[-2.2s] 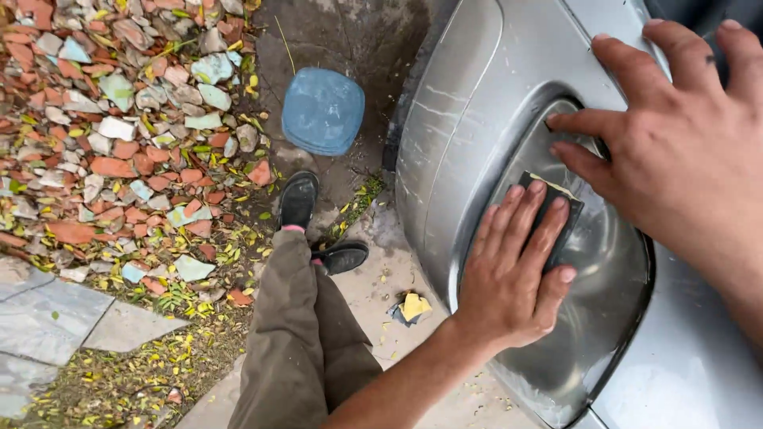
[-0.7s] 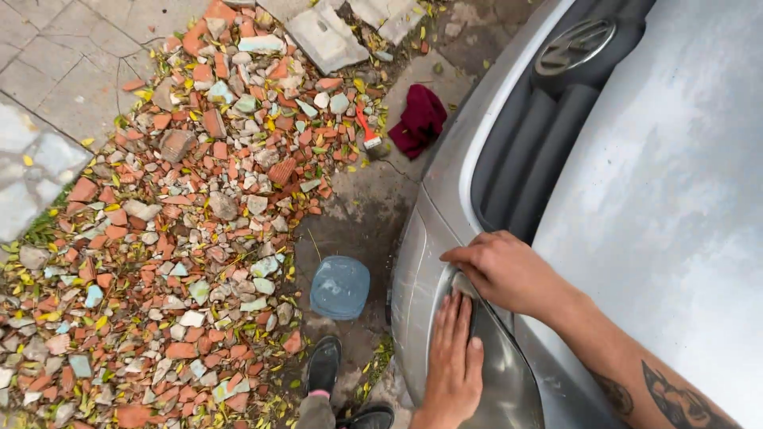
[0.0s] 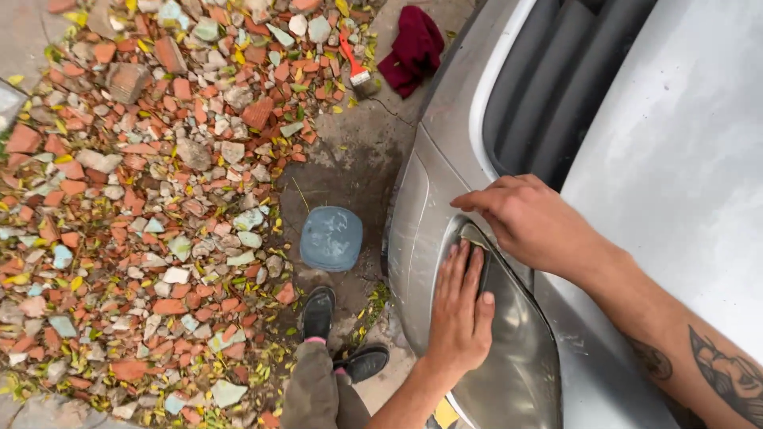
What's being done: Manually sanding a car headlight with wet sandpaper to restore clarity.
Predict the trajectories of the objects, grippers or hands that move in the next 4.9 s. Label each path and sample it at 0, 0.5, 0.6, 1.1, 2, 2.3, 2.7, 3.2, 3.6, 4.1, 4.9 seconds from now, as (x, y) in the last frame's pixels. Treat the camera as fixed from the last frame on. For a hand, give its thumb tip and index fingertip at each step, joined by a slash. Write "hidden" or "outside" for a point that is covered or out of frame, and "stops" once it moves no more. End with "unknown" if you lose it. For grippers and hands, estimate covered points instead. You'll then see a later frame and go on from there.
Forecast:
folded dark grey sandpaper with yellow backing: (473, 262) (466, 320) (470, 314) (473, 268) (445, 343) (363, 292) (320, 236) (322, 237) (473, 326) (490, 323) (498, 294)
left hand: (489, 292)/(479, 250) (480, 346)/(474, 306) (484, 332)/(475, 295) (488, 292)/(473, 251) (418, 369)/(441, 308) (365, 316)/(362, 279) (337, 245)/(320, 228) (329, 243)/(322, 230) (492, 381)/(484, 333) (545, 363)/(505, 309) (532, 338)/(517, 283)
right hand: (490, 215)/(463, 205) (486, 207)/(461, 198) (490, 213)/(462, 201) (487, 213)/(462, 204) (462, 314)/(435, 293) (416, 363)/(392, 319) (387, 341)/(361, 295) (421, 332)/(397, 284) (526, 353)/(508, 295) (556, 382)/(506, 340) (562, 356)/(514, 309)

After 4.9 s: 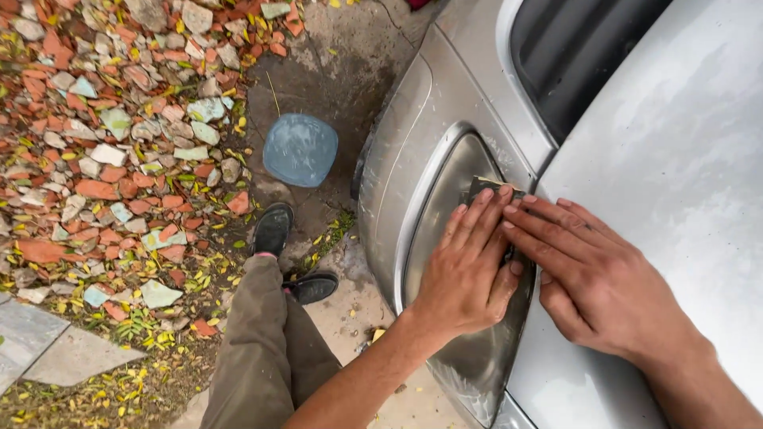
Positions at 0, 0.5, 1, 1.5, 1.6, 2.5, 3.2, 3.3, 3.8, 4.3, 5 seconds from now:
folded dark grey sandpaper with yellow backing: (490, 214) (463, 265) (471, 219) (473, 203) (477, 196) (472, 201) (472, 206) (449, 282) (477, 198) (445, 245) (459, 194)
left hand: (516, 264)/(514, 207) (487, 315)/(484, 259) (497, 267)/(490, 209) (498, 268)/(489, 213) (506, 252)/(496, 199) (509, 246)/(500, 185) (504, 252)/(496, 197) (480, 335)/(469, 277) (514, 244)/(502, 182) (496, 281)/(466, 231) (511, 223)/(477, 175)
right hand: (552, 281)/(511, 226) (559, 266)/(518, 210) (561, 272)/(521, 212) (549, 285)/(511, 251) (548, 286)/(509, 249) (553, 270)/(521, 202) (556, 274)/(516, 210) (550, 266)/(514, 205) (552, 268)/(517, 209) (554, 266)/(518, 209) (512, 252)/(502, 190)

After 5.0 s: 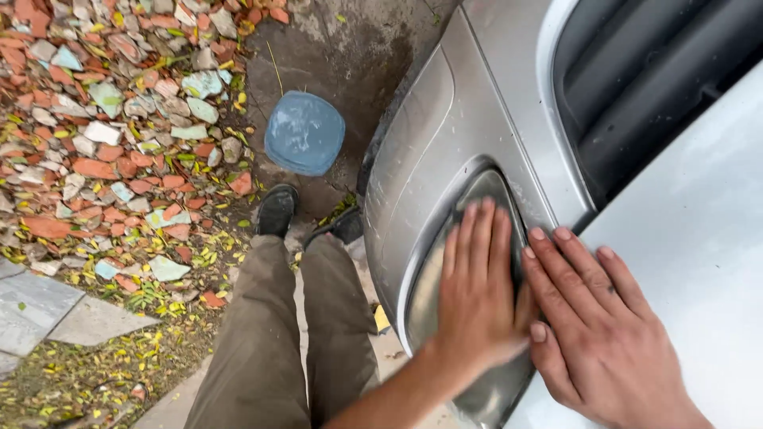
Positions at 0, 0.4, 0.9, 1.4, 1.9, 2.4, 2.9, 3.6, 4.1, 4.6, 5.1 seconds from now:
folded dark grey sandpaper with yellow backing: (480, 236) (488, 210) (468, 270) (466, 274) (493, 231) (471, 245) (462, 254) (420, 268) (458, 300) (489, 265) (509, 256)
left hand: (535, 277)/(502, 215) (548, 240)/(506, 177) (561, 304)/(478, 236) (495, 321)/(482, 231) (527, 252)/(500, 190) (504, 262)/(483, 207) (484, 272)/(467, 222) (383, 258)/(427, 236) (372, 301)/(483, 281) (483, 328)/(447, 238) (429, 296)/(454, 246)
right hand: (538, 325)/(532, 251) (562, 326)/(543, 245) (562, 320)/(543, 240) (570, 315)/(546, 238) (558, 309)/(545, 241) (556, 326)/(558, 259) (576, 305)/(567, 274) (507, 341)/(532, 277) (453, 376)/(451, 318) (524, 329)/(515, 313) (545, 301)/(550, 295)

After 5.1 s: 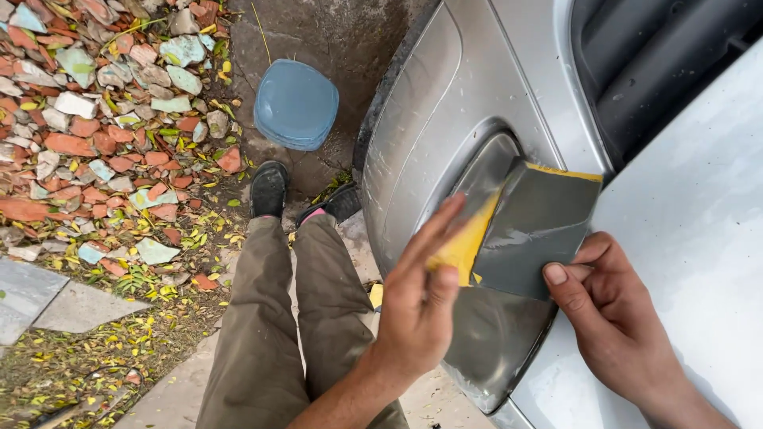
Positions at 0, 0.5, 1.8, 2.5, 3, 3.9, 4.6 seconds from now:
folded dark grey sandpaper with yellow backing: (525, 232) (544, 231) (517, 273) (507, 279) (509, 271) (477, 244) (458, 235)
left hand: (450, 271)/(471, 222) (544, 328)/(544, 255) (495, 246)/(504, 233) (472, 274)/(469, 251) (483, 336)/(449, 250) (483, 299)/(487, 240) (467, 269)/(473, 227)
right hand: (557, 278)/(562, 272) (538, 302)/(514, 248) (516, 309)/(517, 319) (514, 312)/(520, 268) (514, 313)/(512, 256) (564, 298)/(532, 263) (681, 299)/(618, 292)

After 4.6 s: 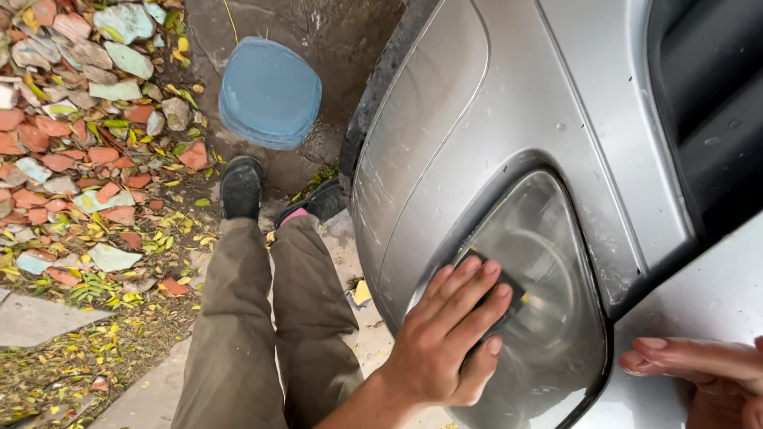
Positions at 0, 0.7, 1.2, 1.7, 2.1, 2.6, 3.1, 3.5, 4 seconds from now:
folded dark grey sandpaper with yellow backing: (486, 296) (492, 272) (526, 246) (472, 306) (494, 297) (521, 301) (510, 318) (528, 277) (540, 292)
left hand: (497, 340)/(506, 289) (512, 308)/(521, 260) (533, 282)/(542, 229) (490, 359)/(497, 301) (515, 334)/(535, 288) (541, 345)/(556, 291) (532, 365)/(540, 313) (556, 326)/(565, 267) (569, 363)/(576, 279)
right hand: outside/(667, 354) (615, 320)/(611, 246) (699, 237)/(653, 194) (637, 220)/(630, 144) (636, 221)/(623, 151) (641, 225)/(631, 159) (644, 225)/(629, 152) (638, 231)/(612, 160) (646, 240)/(618, 161)

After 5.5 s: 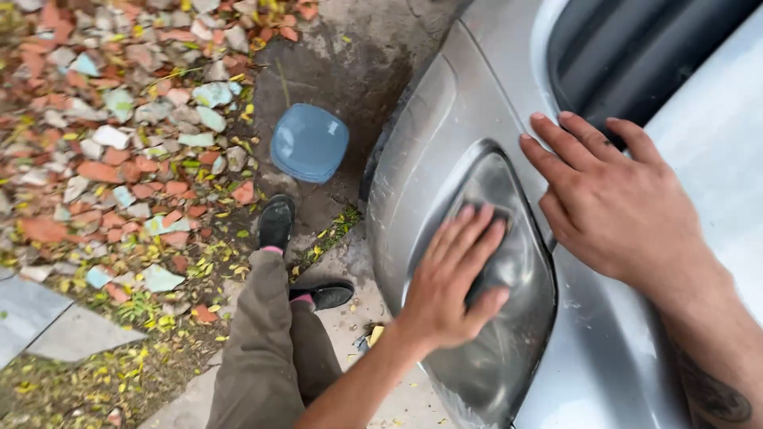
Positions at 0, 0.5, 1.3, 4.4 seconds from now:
folded dark grey sandpaper with yellow backing: (479, 238) (433, 299) (436, 286) (491, 236)
left hand: (505, 285)/(500, 223) (456, 343)/(451, 287) (463, 300)/(470, 250) (510, 291)/(502, 233)

